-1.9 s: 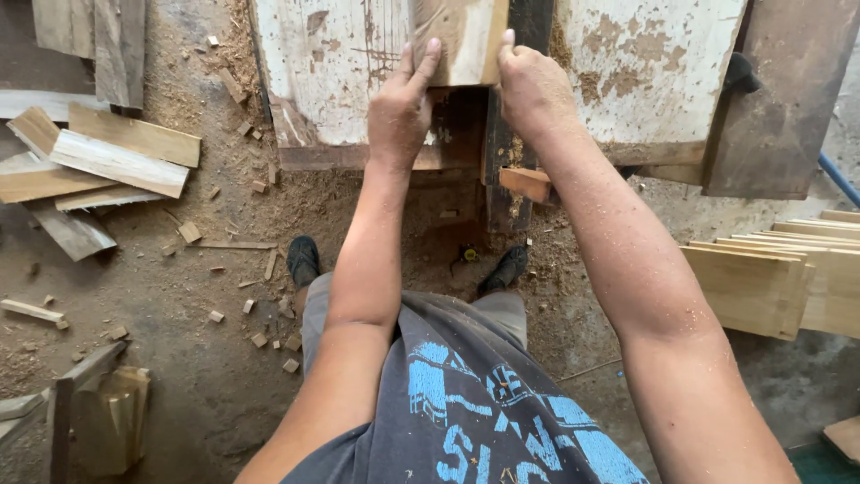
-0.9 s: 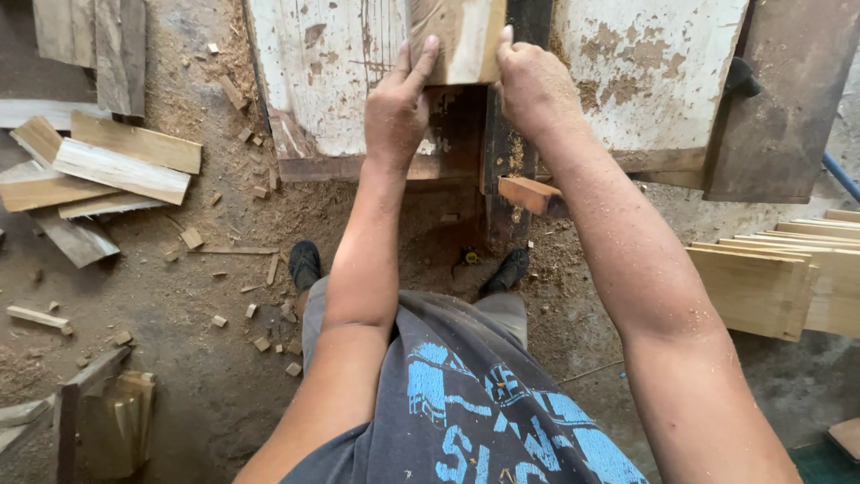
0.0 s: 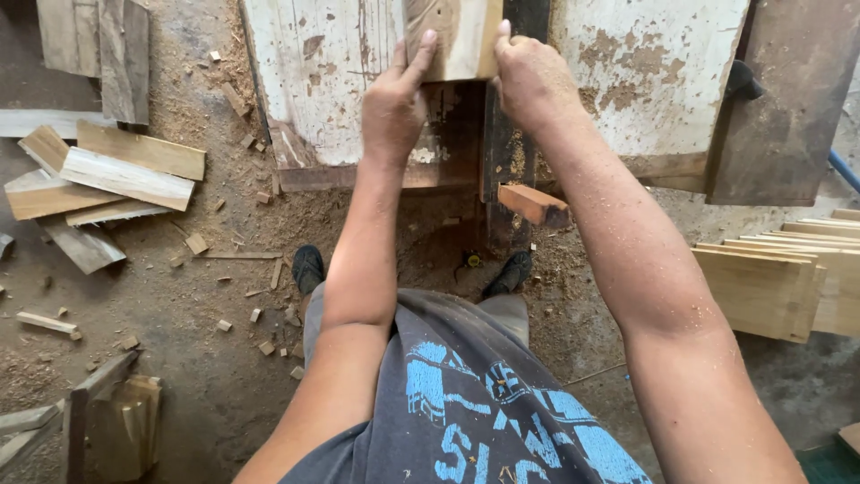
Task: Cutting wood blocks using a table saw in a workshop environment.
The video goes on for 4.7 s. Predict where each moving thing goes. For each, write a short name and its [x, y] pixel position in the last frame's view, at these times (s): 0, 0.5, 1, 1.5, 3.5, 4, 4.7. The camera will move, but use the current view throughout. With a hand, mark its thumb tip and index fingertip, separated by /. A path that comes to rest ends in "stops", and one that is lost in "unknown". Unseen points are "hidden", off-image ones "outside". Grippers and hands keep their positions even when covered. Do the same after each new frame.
thick wood block with a pale, weathered side: [454, 36] [453, 30] [445, 8] outside outside [278, 305] [399, 223]
left hand: [416, 68]/[435, 38] [421, 59]/[436, 27] [425, 50]/[434, 8] [420, 19]/outside outside [215, 366]/[197, 274] [395, 271]/[364, 231]
right hand: [495, 76]/[508, 56] [501, 58]/[507, 7] [493, 48]/[502, 32] [503, 21]/[501, 8] [474, 406]/[484, 388] [313, 265]/[294, 261] [421, 288]/[427, 247]

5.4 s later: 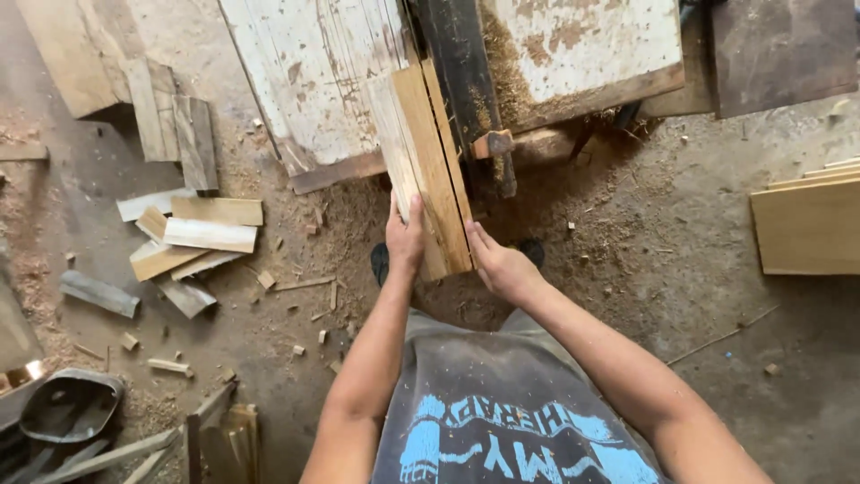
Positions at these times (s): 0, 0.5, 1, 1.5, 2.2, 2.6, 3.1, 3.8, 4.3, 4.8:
thick wood block with a pale, weathered side: [419, 168] [414, 120] [417, 53] [420, 27] outside outside outside [299, 25] [271, 24] [271, 24]
thin tan wood slice: hidden hidden hidden hidden hidden outside outside outside outside [305, 325]
left hand: [418, 195]/[398, 182] [408, 146]/[388, 137] [449, 175]/[401, 118] [422, 154]/[424, 101] [405, 64]/[408, 8] [392, 24]/outside outside [355, 148]/[289, 95] [355, 141]/[287, 118] [346, 339]/[343, 331]
right hand: [484, 264]/[473, 219] [473, 224]/[464, 177] [484, 163]/[477, 122] [481, 125]/[479, 84] [462, 39]/[455, 2] [448, 3]/outside outside outside outside [387, 278]/[391, 273]

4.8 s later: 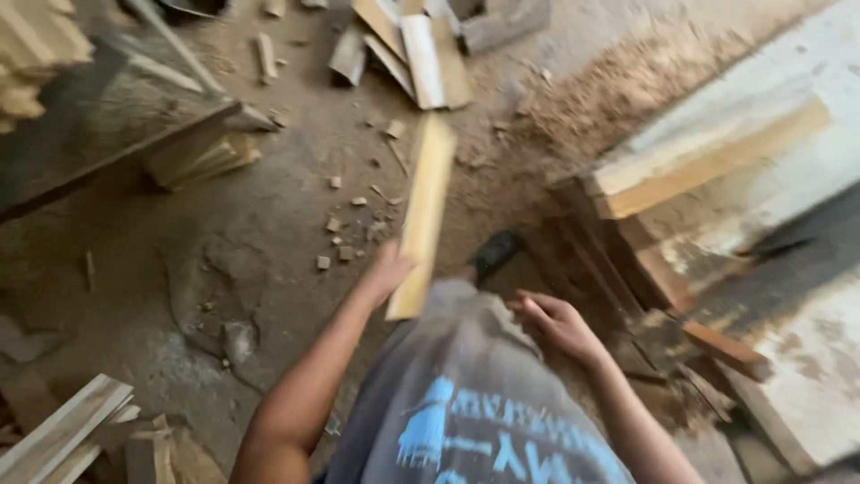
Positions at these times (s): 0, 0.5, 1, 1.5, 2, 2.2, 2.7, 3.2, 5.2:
thin tan wood slice: [422, 215] [317, 408] [360, 182] outside [391, 22] stops
left hand: [417, 259]/[416, 249] [334, 384]/[327, 383] [355, 195]/[347, 188] [358, 38]/[341, 43] [339, 213]/[337, 219] [353, 175]/[352, 186] [383, 179]/[386, 186] [376, 213]/[379, 223] [409, 228]/[412, 211]
right hand: [528, 301]/[517, 293] [568, 409]/[570, 401] [586, 272]/[582, 274] [557, 252]/[557, 259] [548, 175]/[542, 188] [560, 168]/[555, 180] [601, 149]/[597, 160] [556, 84]/[555, 97] [539, 310]/[542, 307]

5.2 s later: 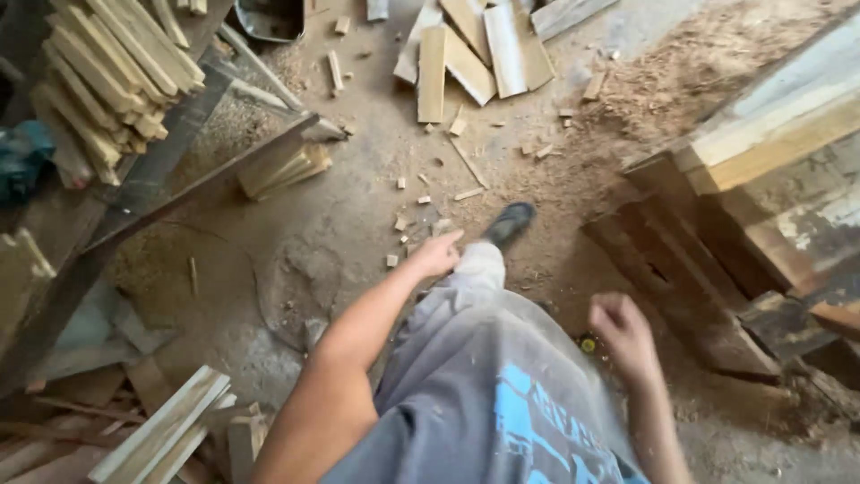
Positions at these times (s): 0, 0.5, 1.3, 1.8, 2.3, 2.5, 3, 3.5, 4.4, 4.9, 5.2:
thick wood block with a pale, weathered side: [782, 134] [782, 134] [782, 134] [753, 166] [745, 255] [712, 283] [723, 269] [732, 269] [753, 263] [757, 252] [762, 245]
left hand: [455, 257]/[456, 240] [465, 89]/[457, 50] [655, 145]/[636, 107] [683, 190]/[695, 121] [669, 304]/[671, 235] [661, 292]/[664, 247] [677, 268]/[677, 236] [688, 267]/[691, 235] [711, 259]/[714, 230] [711, 254]/[713, 224] [710, 250]/[708, 218]

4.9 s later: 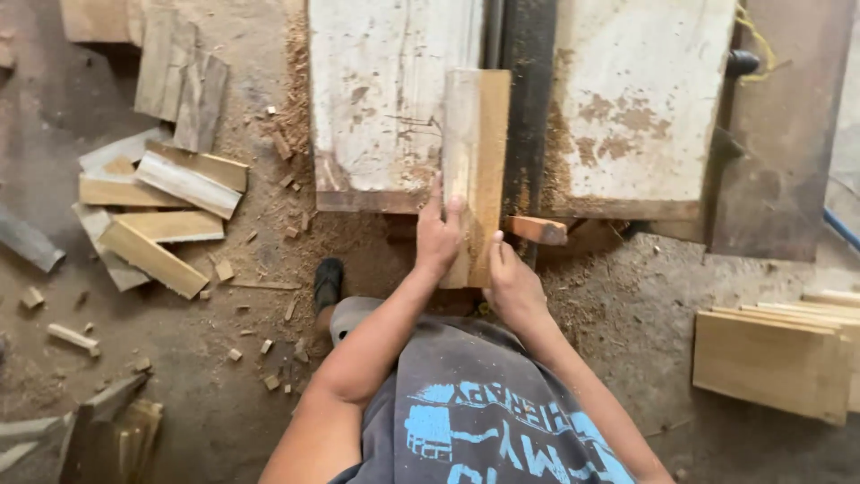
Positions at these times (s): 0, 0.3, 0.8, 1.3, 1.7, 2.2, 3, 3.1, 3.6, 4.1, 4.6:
thick wood block with a pale, weathered side: [473, 175] [469, 167] [473, 164] [475, 160] [476, 155] [478, 149] [477, 139] [479, 145] [485, 133] [486, 127] [489, 106]
left hand: [457, 198]/[438, 171] [454, 195]/[433, 168] [456, 191]/[435, 163] [459, 187]/[437, 160] [458, 184]/[437, 157] [460, 177]/[437, 150] [458, 168]/[440, 144] [458, 166]/[437, 142] [458, 248]/[464, 203] [450, 248]/[454, 210] [444, 227]/[457, 190]
right hand: [489, 282]/[498, 231] [490, 283]/[498, 226] [493, 276]/[500, 223] [498, 271]/[502, 220] [502, 254]/[505, 216] [502, 253]/[506, 213] [502, 244]/[506, 205] [503, 244]/[506, 207] [505, 228]/[514, 184] [510, 220]/[517, 179] [517, 199]/[523, 179]

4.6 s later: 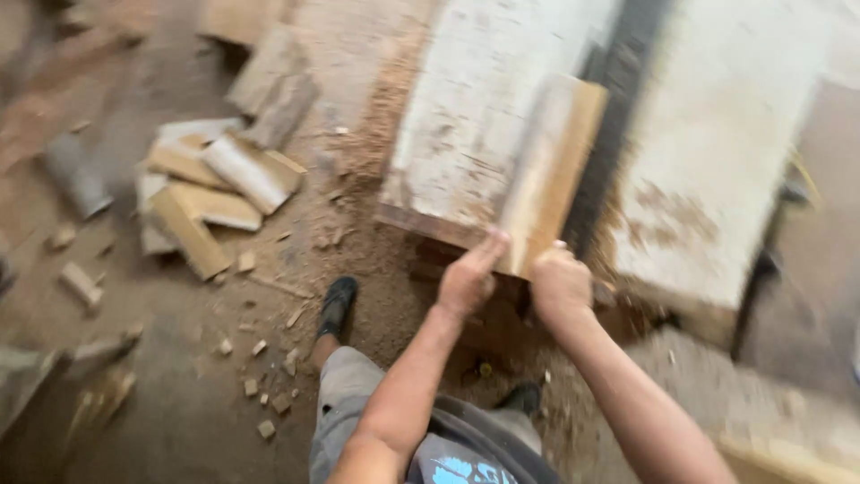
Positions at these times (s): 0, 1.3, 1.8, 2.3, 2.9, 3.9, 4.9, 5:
thick wood block with a pale, weathered side: [552, 175] [555, 167] [557, 162] [557, 158] [556, 160] [551, 169] [548, 195] [548, 194]
left hand: [482, 267]/[507, 235] [491, 262]/[514, 225] [494, 256]/[517, 220] [493, 254]/[517, 216] [493, 251]/[518, 213] [494, 245]/[518, 210] [500, 236]/[525, 200] [503, 236]/[524, 199]
right hand: [552, 263]/[562, 247] [555, 266]/[566, 237] [555, 260]/[568, 233] [555, 258]/[566, 230] [556, 256]/[570, 225] [564, 250]/[570, 220] [573, 248]/[577, 212] [571, 248]/[577, 212]

